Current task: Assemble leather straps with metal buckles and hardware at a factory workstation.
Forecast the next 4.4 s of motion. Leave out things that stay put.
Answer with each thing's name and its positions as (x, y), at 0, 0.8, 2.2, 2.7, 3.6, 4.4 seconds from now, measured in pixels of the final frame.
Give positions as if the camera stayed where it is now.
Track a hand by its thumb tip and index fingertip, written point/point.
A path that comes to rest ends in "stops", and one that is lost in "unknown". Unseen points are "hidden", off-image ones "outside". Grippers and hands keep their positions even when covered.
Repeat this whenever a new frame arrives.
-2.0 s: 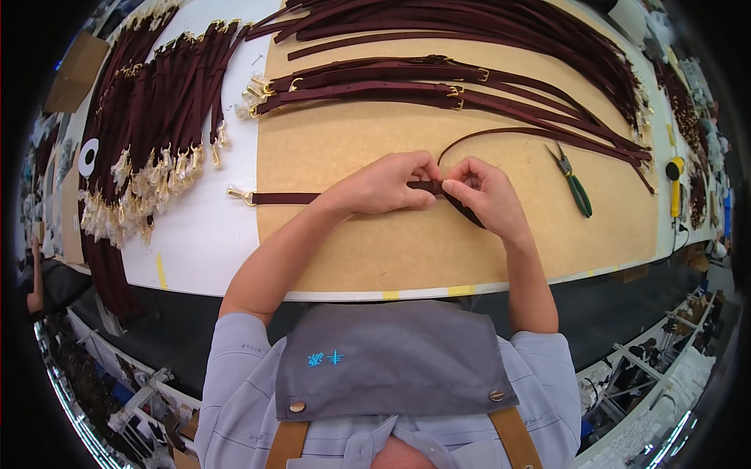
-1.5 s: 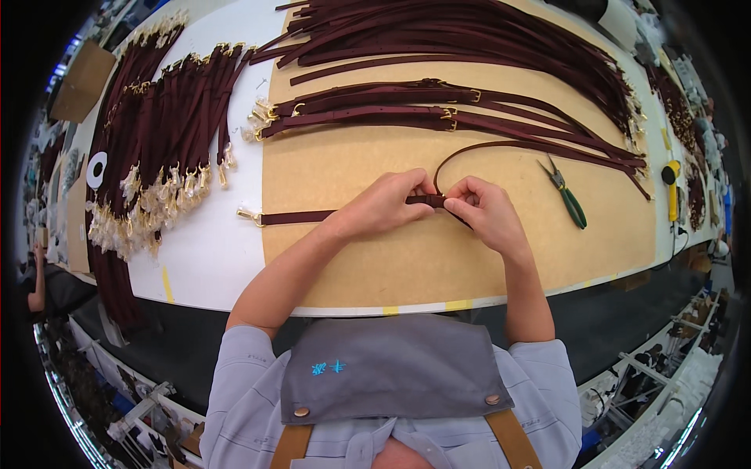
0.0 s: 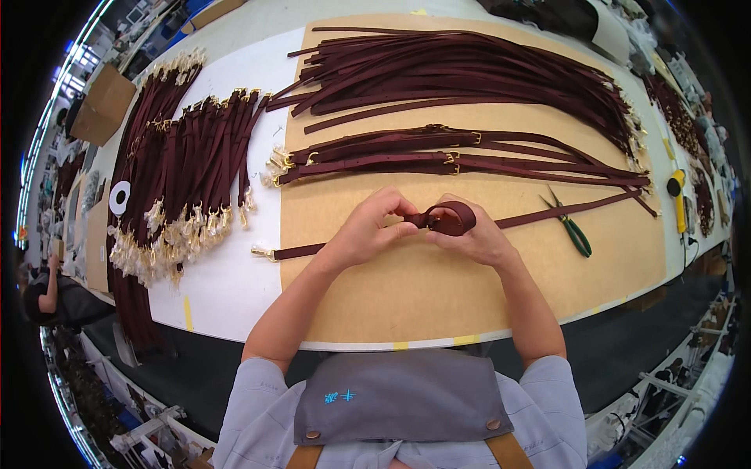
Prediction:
burgundy leather strap with gold buckle and clasps: (429, 220) (439, 208) (436, 238) (501, 208) (479, 226) (494, 237)
left hand: (413, 228)/(414, 215) (418, 221)/(417, 206) (408, 243)/(408, 231) (314, 207)/(314, 195) (421, 230)/(421, 227) (416, 245)/(412, 248)
right hand: (427, 239)/(430, 224) (444, 213)/(440, 194) (438, 240)/(437, 247) (506, 205)/(505, 209) (438, 239)/(444, 230) (421, 249)/(426, 242)

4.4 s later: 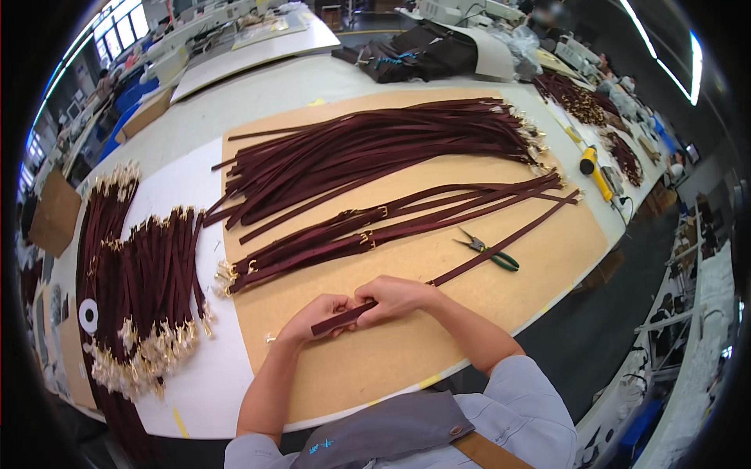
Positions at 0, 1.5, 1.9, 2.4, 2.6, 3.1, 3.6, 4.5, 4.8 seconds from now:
burgundy leather strap with gold buckle and clasps: (422, 288) (400, 287) (399, 284) (399, 287) (402, 273) (394, 296) (384, 292) (396, 294) (390, 292)
left hand: (357, 317)/(356, 320) (357, 304)/(365, 302) (359, 303)/(363, 308) (364, 308)/(368, 313) (361, 300)/(366, 304) (370, 303)/(374, 303) (370, 297)/(370, 290) (356, 303)/(359, 296) (348, 293)/(343, 280)
right hand: (363, 318)/(366, 311) (360, 299)/(359, 290) (384, 284)/(398, 281) (375, 303)/(383, 299) (369, 294)/(378, 292) (385, 285)/(393, 283) (375, 286)/(380, 284) (388, 269)/(388, 265) (384, 267)/(393, 273)

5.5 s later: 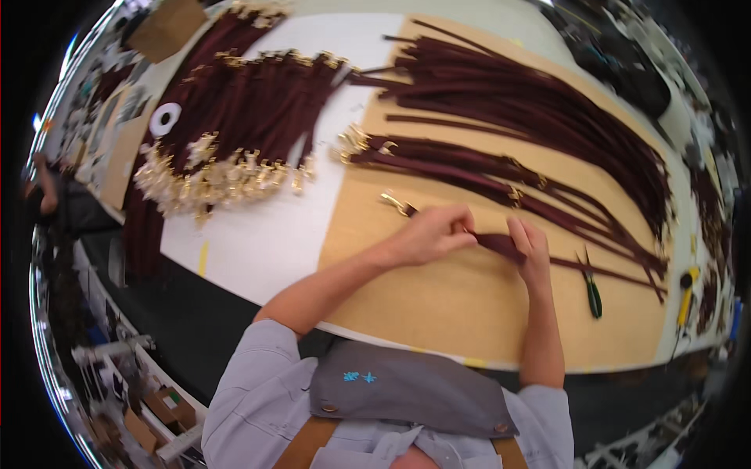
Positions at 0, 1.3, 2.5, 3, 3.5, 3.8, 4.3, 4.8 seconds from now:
burgundy leather strap with gold buckle and clasps: (513, 250) (539, 209) (539, 198) stops
long burgundy leather strap with punched holes: (534, 147) (534, 147) (553, 147) (570, 164) (592, 139) (579, 188) (534, 267) (544, 275)
left hand: (470, 240)/(465, 232) (426, 185)/(432, 174) (491, 201)/(490, 188) (552, 129)/(553, 149) (338, 32)/(372, 49) (289, 123)/(305, 124) (450, 246)/(459, 238) (392, 236)/(396, 224)
right hand: (510, 219)/(510, 240) (567, 227)/(586, 217) (538, 147)/(544, 143) (581, 176)/(582, 176) (672, 196)/(672, 193) (703, 266)/(704, 257) (487, 262)/(490, 240) (489, 269)/(488, 253)

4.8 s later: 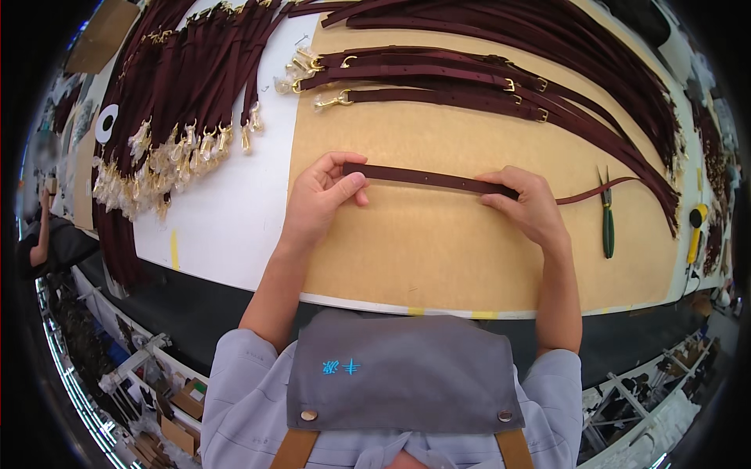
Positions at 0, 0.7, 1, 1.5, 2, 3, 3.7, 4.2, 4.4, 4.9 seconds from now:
long burgundy leather strap with punched holes: (552, 202) (512, 209) (513, 209) (517, 208) (531, 225) (537, 204) (527, 224) (532, 223) (536, 224) (535, 232)
short burgundy strap with gold buckle and clasp: (255, 61) (255, 61) (251, 63) (147, 27) (360, 141) (373, 120) (360, 141) (366, 127) (366, 134) (349, 156)
left hand: (360, 177)/(363, 161) (380, 182)/(382, 167) (270, 36)/(265, 30) outside (429, 157)/(430, 153) (328, 276)/(335, 274) (413, 216)/(412, 199) (464, 171)/(461, 148) (457, 166)/(458, 142) (438, 148)/(443, 137)
right hand: (486, 200)/(483, 180) (408, 198)/(413, 194) (410, 179)/(413, 190) (413, 173)/(415, 182) (472, 140)/(473, 153) (461, 124)/(465, 136) (457, 134)/(459, 148) (466, 135)/(464, 148) (469, 130)/(465, 143) (460, 151)/(459, 164)

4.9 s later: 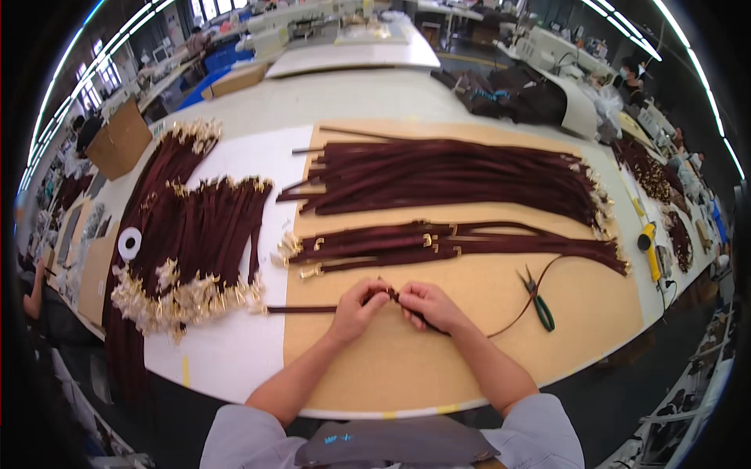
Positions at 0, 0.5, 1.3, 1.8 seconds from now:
long burgundy leather strap with punched holes: (472, 335) (466, 333) (476, 295) (468, 300)
short burgundy strap with gold buckle and clasp: (326, 310) (322, 313) (357, 315) (355, 322)
left hand: (385, 296)/(388, 287) (380, 292)/(387, 276) (439, 295)/(429, 288) (438, 300)/(428, 302)
right hand: (401, 295)/(402, 304) (406, 300)/(404, 307) (550, 246)/(534, 240) (472, 288)/(467, 279)

